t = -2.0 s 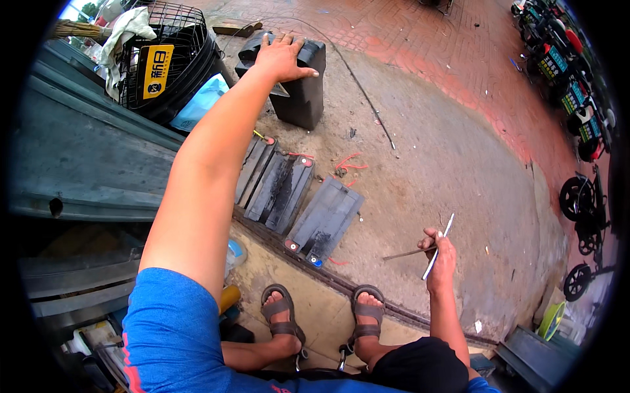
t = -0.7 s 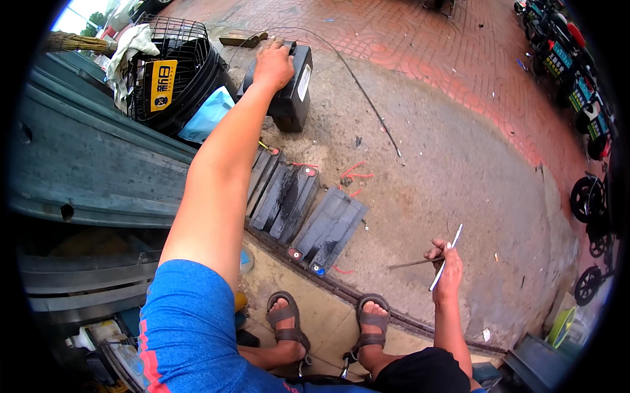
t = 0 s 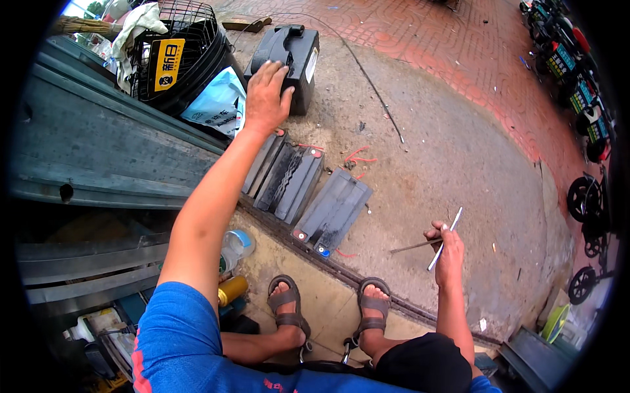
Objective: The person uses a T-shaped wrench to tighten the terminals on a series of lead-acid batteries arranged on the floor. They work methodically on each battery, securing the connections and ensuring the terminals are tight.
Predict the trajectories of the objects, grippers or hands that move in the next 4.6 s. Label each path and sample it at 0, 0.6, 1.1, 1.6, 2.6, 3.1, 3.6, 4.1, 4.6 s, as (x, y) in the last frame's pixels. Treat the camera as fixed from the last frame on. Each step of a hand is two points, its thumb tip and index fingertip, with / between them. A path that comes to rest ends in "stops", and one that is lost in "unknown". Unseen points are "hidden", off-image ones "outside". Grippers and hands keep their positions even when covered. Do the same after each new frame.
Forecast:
metal T-shaped wrench: (426, 244) (439, 204) (353, 152) (310, 129) (292, 95) (285, 112) (296, 113) (299, 121) (331, 120)
short yellow wire: (264, 124) (264, 124) (264, 124) (264, 124) (318, 129) (316, 134) (312, 140) (304, 144) (303, 145)
left hand: (289, 91)/(286, 70) (317, 169)/(287, 144) (317, 166)/(301, 141) (313, 162)/(293, 144) (300, 140)/(301, 139) (303, 138)/(301, 137) (306, 142)/(303, 143) stops
right hand: (445, 226)/(434, 224) (476, 207)/(463, 195) (391, 146)/(374, 135) (332, 112)/(318, 108) (329, 72)/(315, 66) (296, 84)/(288, 89) (308, 96)/(302, 97) (318, 99)/(311, 101) (363, 95)/(356, 96)

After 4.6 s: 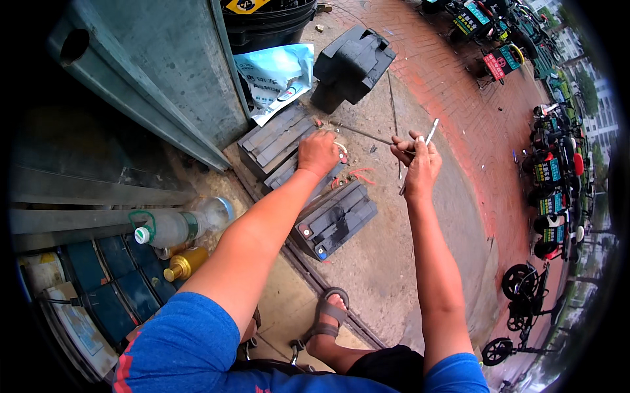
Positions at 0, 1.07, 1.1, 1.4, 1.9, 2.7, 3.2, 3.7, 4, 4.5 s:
metal T-shaped wrench: (384, 140) (431, 254) (424, 254) (417, 250) (427, 187) (369, 112) (337, 122) (340, 85) (345, 81) (335, 79)
left hand: (332, 144)/(331, 141) (326, 137)/(325, 132) (326, 136)/(325, 132) (326, 137)/(324, 132) (310, 155)/(302, 133) (315, 157)/(304, 138) (316, 157)/(304, 139) (305, 149)/(285, 129) stops
right hand: (425, 137)/(413, 133) (427, 268)/(419, 262) (418, 267)/(410, 262) (421, 266)/(411, 262) (450, 206)/(442, 196) (389, 103)/(384, 109) (342, 115)/(350, 119) (363, 55)/(370, 53) (354, 61)/(356, 65) (338, 56)/(352, 57)

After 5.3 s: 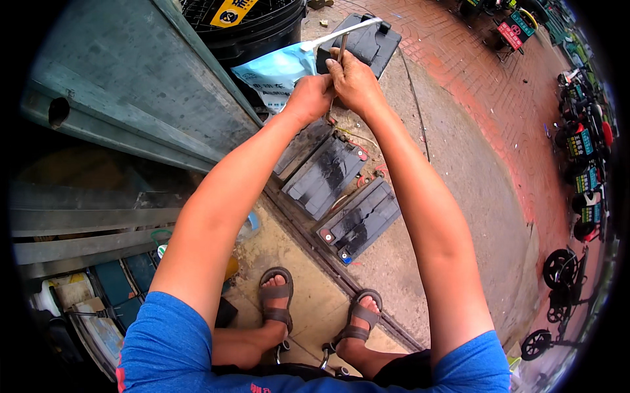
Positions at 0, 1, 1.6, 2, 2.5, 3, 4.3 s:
metal T-shaped wrench: (337, 67) (338, 75) (426, 85) (473, 137) (379, 95) (362, 92) (342, 87)
short yellow wire: (354, 136) (344, 110) (388, 125) (398, 192) stops
left hand: (335, 89)/(334, 84) (335, 114)/(326, 107) (362, 123)/(359, 116) (341, 120)/(332, 106) (312, 121)/(302, 104) (315, 122)/(303, 104) (323, 125)/(308, 107)
right hand: (331, 59)/(333, 54) (334, 63)/(335, 61) (468, 62)/(455, 48) (524, 120)/(512, 110) (422, 80)/(411, 68) (398, 73)/(389, 63) (352, 69)/(362, 61)

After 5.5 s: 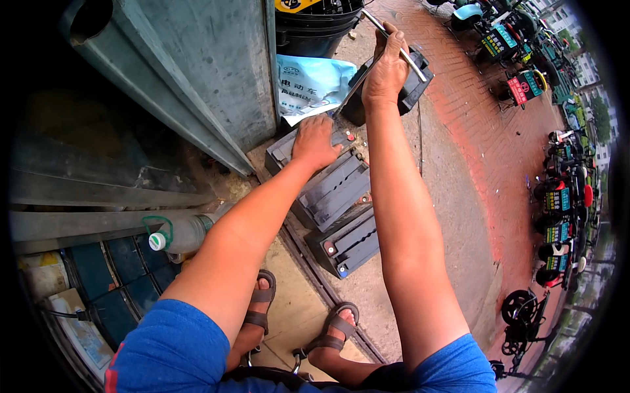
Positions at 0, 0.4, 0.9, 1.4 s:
right hand: (397, 32)/(382, 27) (382, 34)/(382, 26) (356, 65)/(360, 65) (352, 75)/(353, 70)

